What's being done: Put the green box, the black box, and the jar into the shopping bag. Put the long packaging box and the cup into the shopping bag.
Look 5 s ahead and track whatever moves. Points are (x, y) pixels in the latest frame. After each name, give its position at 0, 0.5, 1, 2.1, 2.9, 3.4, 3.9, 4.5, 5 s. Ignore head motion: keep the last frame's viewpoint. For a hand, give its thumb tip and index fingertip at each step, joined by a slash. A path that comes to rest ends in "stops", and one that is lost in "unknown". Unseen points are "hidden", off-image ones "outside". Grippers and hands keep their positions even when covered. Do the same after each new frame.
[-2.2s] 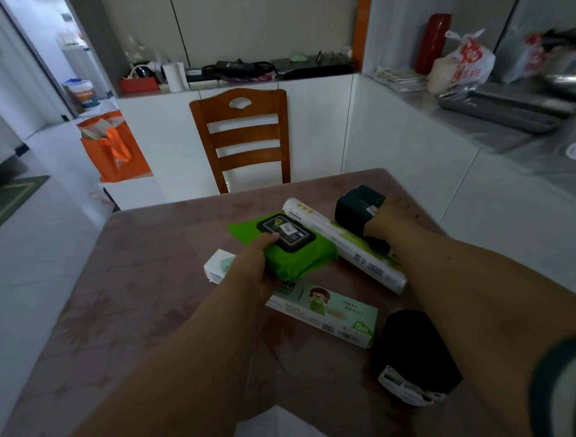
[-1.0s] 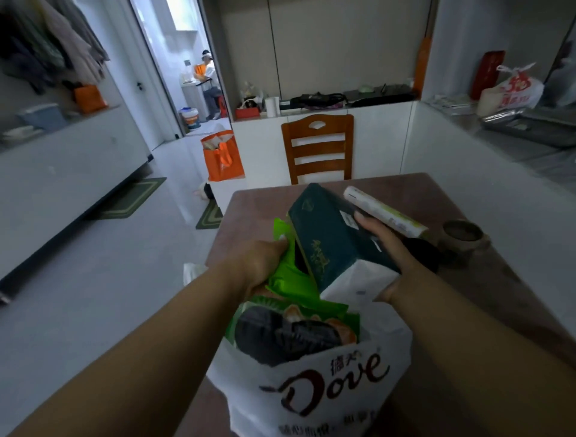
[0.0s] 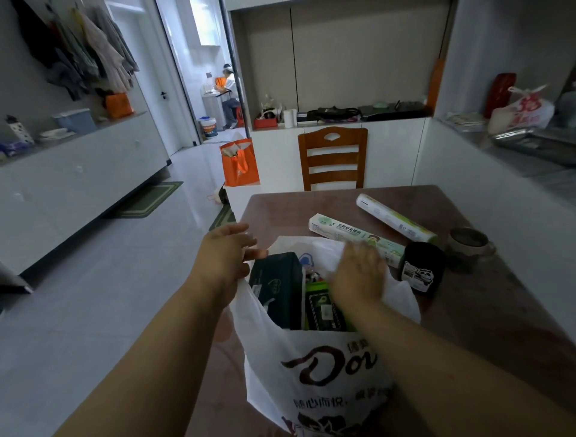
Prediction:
black jar with white label: (421, 268) (421, 268) (421, 268) (337, 190) (370, 284) stops
white Dove shopping bag: (320, 347) (314, 285) (318, 301) (319, 306) (313, 317) (321, 322) (319, 320) (366, 279) (366, 279)
left hand: (252, 247)/(251, 225) (249, 141)/(256, 141) (282, 180)/(280, 187) (269, 191)/(267, 189) (275, 179)/(265, 190) (314, 197)/(303, 202) (310, 184)/(301, 193) (354, 176)/(343, 187) (347, 209)/(345, 222)
right hand: (326, 270)/(349, 247) (374, 202)/(375, 206) (384, 224)/(386, 226) (340, 172)/(355, 171) (328, 255)/(331, 241) (396, 253)/(407, 251) (396, 223)/(414, 226) (376, 211)/(393, 209) (367, 251)/(374, 243)

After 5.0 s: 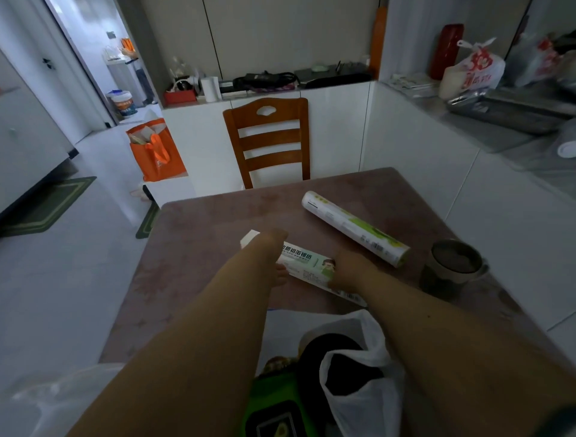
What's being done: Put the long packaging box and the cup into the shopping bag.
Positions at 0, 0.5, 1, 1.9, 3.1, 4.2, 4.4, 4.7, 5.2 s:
long pale green packaging box: (301, 266) (288, 261) (291, 257) (248, 386) outside outside outside stops
white and green roll: (355, 228) (350, 223) (320, 227) (316, 433) outside outside (200, 406) hidden hidden
white Dove shopping bag: (320, 383) (320, 383) (320, 383) (320, 383) outside outside outside outside outside
left hand: (288, 236)/(286, 259) (297, 246)/(290, 259) (296, 239)/(294, 252) (228, 291)/(263, 341) outside outside/(23, 347) outside/(30, 351) outside/(25, 339) outside/(76, 277)
right hand: (323, 287)/(331, 267) (343, 229)/(361, 217) (318, 238)/(327, 235) (297, 296)/(252, 296) outside/(154, 346) outside/(197, 368) outside/(241, 380) (266, 358)/(272, 308) (342, 236)/(348, 200)

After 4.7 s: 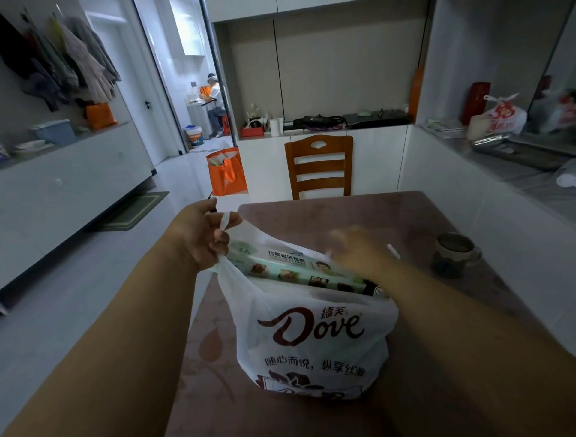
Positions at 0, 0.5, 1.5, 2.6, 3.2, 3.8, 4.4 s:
long pale green packaging box: (295, 270) (295, 270) (301, 228) (344, 223) stops
ceramic cup with handle: (453, 255) (453, 255) (453, 255) hidden hidden (453, 248) (356, 157)
white Dove shopping bag: (309, 326) (306, 313) (330, 279) (337, 280) (335, 264) (333, 265) (337, 261)
left hand: (221, 204)/(243, 215) (237, 175)/(259, 198) (250, 168)/(271, 190) (273, 143)/(284, 160) (278, 152)/(294, 171) (286, 157)/(303, 178) (274, 149)/(288, 164)
right hand: (328, 256)/(330, 240) (371, 199)/(375, 182) (305, 239)/(298, 211) (388, 178)/(394, 153) (404, 149)/(404, 152) (443, 244)/(454, 244) (374, 129)/(371, 134)

